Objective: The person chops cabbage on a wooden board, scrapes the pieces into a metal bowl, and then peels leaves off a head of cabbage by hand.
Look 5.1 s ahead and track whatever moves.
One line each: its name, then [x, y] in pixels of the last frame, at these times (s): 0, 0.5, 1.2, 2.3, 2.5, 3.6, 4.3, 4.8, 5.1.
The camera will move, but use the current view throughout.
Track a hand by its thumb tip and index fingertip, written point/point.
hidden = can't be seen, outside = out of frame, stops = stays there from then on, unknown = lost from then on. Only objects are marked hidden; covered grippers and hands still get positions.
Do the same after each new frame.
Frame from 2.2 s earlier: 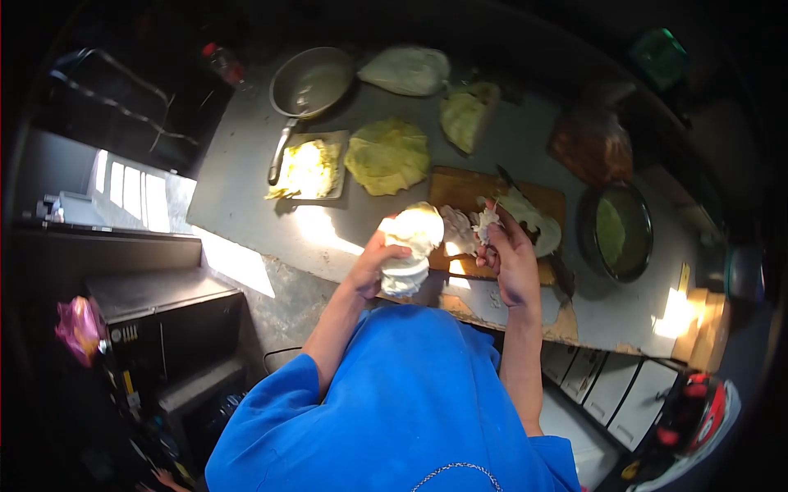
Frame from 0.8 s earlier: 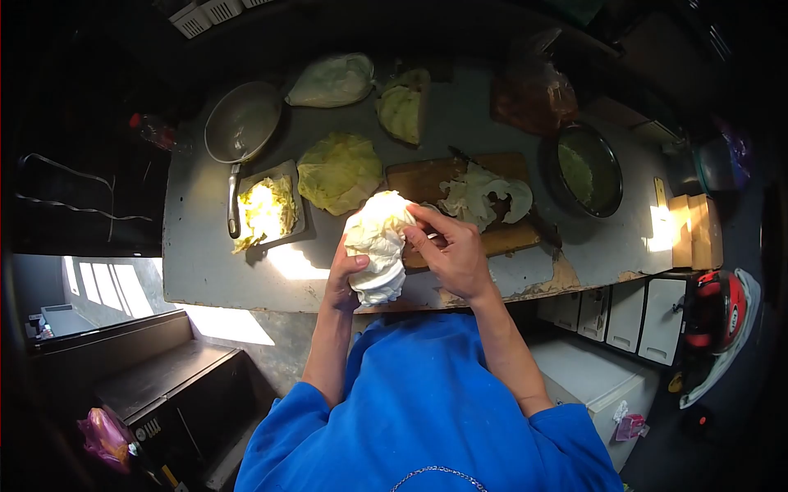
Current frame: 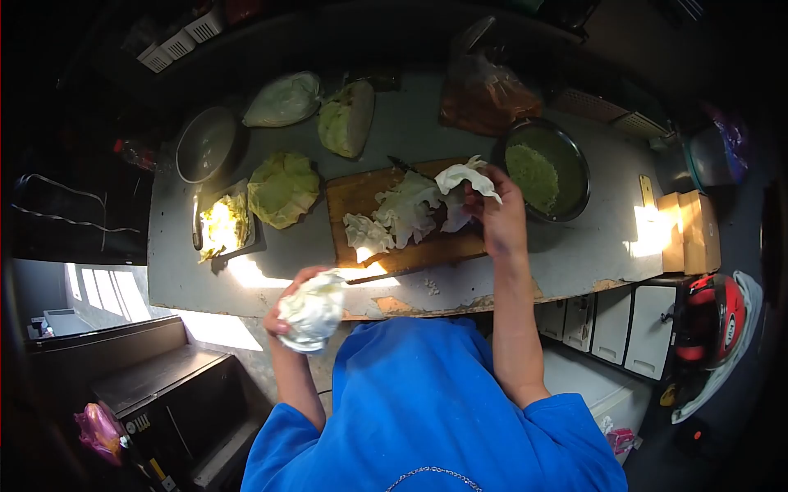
pale cabbage heart: [310, 312] [345, 254] [405, 232] [419, 235] [423, 230] [424, 250] [429, 238] [444, 232] [445, 228]
curved white cabbage leaf: [468, 180] [452, 196] [458, 203] stops
torn white cabbage leaf: hidden hidden hidden hidden [425, 207] [368, 211] [382, 202] stops
left hand: [282, 325]/[320, 262] [317, 244]/[332, 223] [404, 230]/[386, 200] [403, 236]/[397, 198] [414, 232]/[404, 200] [342, 217]/[357, 205] [419, 241]/[407, 222] [398, 240]/[396, 224] [406, 249]/[400, 217]
right hand: [477, 175]/[468, 166] [419, 221]/[420, 202] [422, 238]/[421, 211] [414, 252]/[427, 204] [419, 244]/[432, 200] [460, 226]/[411, 219] [450, 231]/[431, 212] [475, 226]/[445, 208] [468, 227]/[455, 200]

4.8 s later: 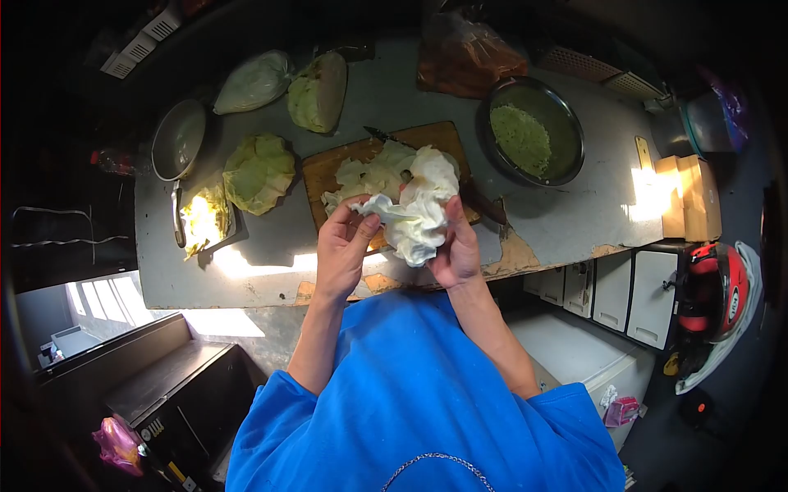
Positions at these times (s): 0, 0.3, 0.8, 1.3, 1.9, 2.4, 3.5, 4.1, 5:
pale cabbage heart: [426, 203] [426, 200] [452, 195] [456, 201] [408, 198] [256, 210] [223, 166] stops
crinkled white cabbage leaf: [392, 216] [391, 213] [360, 222] [350, 199] [345, 195] [345, 195] hidden hidden hidden
bunch of loose cabbage leaves: hidden hidden hidden hidden hidden hidden [398, 182] [392, 196] [293, 173]
left hand: [375, 216]/[373, 199] [381, 227]/[373, 192] [358, 240]/[349, 205] [336, 214]/[331, 185] [414, 234]/[393, 196] [281, 225]/[260, 205] [375, 210]/[369, 167] [382, 230]/[378, 175] [291, 180]/[275, 157]
right hand: [458, 195]/[425, 177] [449, 198]/[435, 168] [471, 180]/[465, 162] [480, 178]/[465, 169] [437, 183]/[416, 170] [330, 226]/[335, 194] [422, 185]/[438, 154] [400, 208]/[416, 191] [368, 179]/[381, 144]

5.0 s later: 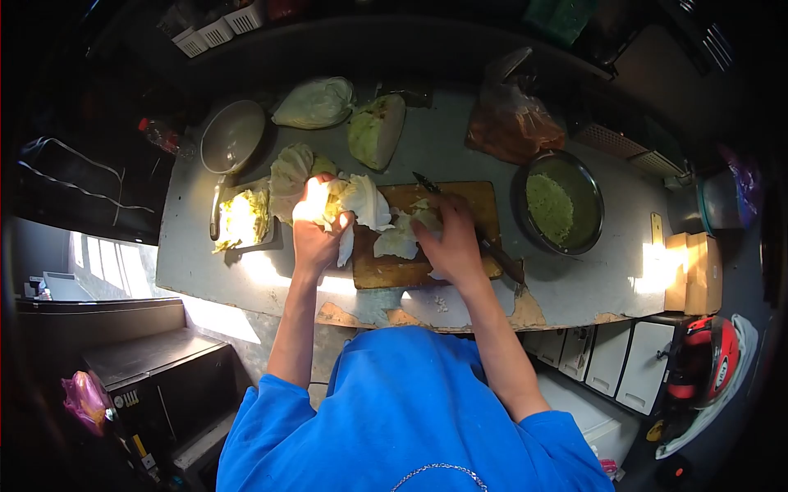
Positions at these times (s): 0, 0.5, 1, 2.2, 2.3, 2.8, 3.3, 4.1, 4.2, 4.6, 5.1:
green cabbage wedge: [376, 132] [372, 132] [350, 135] [369, 160] stops
long kitchen knife: [474, 228] [474, 228] [474, 228] [474, 228] [474, 228] [474, 228] [474, 228] [474, 228] [474, 228] [467, 229] [495, 256]
bunch of loose cabbage leaves: [351, 203] [353, 254] [342, 178] [340, 157] stops
small stack of white cabbage leaf pieces: [406, 234] [406, 234] [406, 234] [406, 234] [406, 234] [430, 242] [407, 232] [438, 234] [430, 242] [444, 246] [435, 244]
left hand: [352, 209]/[341, 186] [352, 259]/[336, 233] [332, 185]/[313, 150] [310, 186]/[303, 164] [305, 181]/[299, 162] [403, 254]/[408, 227] [374, 231]/[370, 223] [418, 247]/[409, 220] [422, 242]/[420, 218] [428, 237]/[435, 225] [462, 265]/[469, 239]
right hand: [416, 224]/[433, 195] [357, 144]/[386, 99] [359, 169]/[356, 112] [455, 215]/[460, 201] [457, 230]/[462, 216] [451, 264]/[462, 236] [452, 257]/[450, 235] [442, 245]/[450, 230] [433, 254]/[438, 236] [492, 263]/[500, 245] [504, 300]/[499, 299]

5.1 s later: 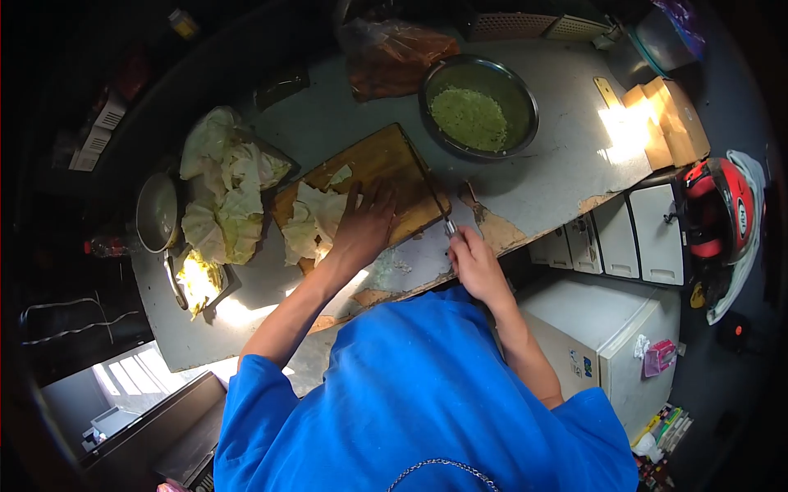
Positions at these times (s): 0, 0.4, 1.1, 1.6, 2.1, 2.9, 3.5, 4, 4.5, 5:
long kitchen knife: [432, 193] [430, 217] [434, 197] [435, 196] [421, 223] [410, 210] [411, 221] [408, 212] stops
small stack of white cabbage leaf pieces: [363, 212] [368, 218] [382, 199] [378, 193] [383, 196] [384, 197] [383, 197] [384, 195] [383, 196] [382, 188]
left hand: [397, 219]/[392, 190] [368, 236]/[380, 201] [392, 219]/[392, 186] [392, 204]/[383, 176] [394, 199]/[394, 190] [394, 202]/[393, 196] [393, 198]/[393, 193] [389, 197]/[393, 191] [388, 201]/[392, 194] [386, 190]/[378, 184]
right hand: [455, 236]/[454, 236] [452, 256]/[444, 261] [453, 240]/[449, 247] [450, 241]/[445, 244] [448, 260]/[449, 273] [436, 243]/[442, 256] [437, 256]/[441, 268] [433, 248]/[440, 264] stops

